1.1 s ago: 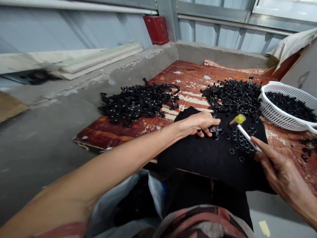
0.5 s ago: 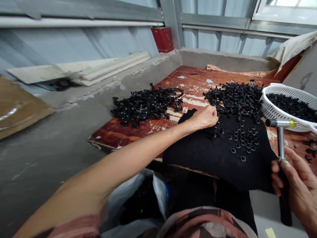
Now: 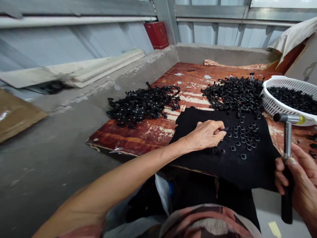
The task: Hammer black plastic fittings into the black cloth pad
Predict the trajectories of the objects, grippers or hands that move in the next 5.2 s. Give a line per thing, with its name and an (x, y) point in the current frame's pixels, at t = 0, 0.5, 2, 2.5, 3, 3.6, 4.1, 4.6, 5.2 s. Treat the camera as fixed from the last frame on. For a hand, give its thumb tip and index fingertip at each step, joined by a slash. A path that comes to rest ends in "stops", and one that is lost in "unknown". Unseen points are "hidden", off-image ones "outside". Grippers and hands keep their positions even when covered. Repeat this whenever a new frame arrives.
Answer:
small hammer with yellow and black tips: (287, 154) (287, 153) (268, 148) (250, 143) (268, 150) (265, 151) (266, 149) (270, 152) (275, 155)
left hand: (223, 132)/(220, 138) (224, 133)/(218, 139) (226, 135)/(218, 140) (224, 135)/(219, 140) (224, 136)/(219, 141) (225, 136)/(219, 140) (224, 136)/(219, 140) (211, 136)/(224, 139) (220, 138)/(217, 141)
right hand: (287, 157)/(286, 143) (286, 157)/(286, 143) (268, 165)/(267, 139) (266, 169)/(260, 142) (270, 169)/(265, 144) (267, 169)/(261, 144) (268, 166)/(261, 141) unknown

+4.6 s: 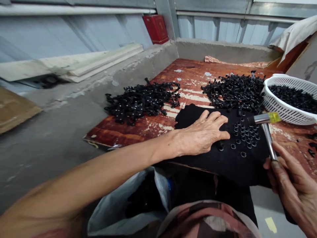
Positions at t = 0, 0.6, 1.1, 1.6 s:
black plastic fitting: hidden (225, 132) (231, 145) (231, 145)
left hand: (211, 134)/(224, 137) (220, 136)/(218, 139) (227, 147)/(224, 150) (227, 148)/(224, 151)

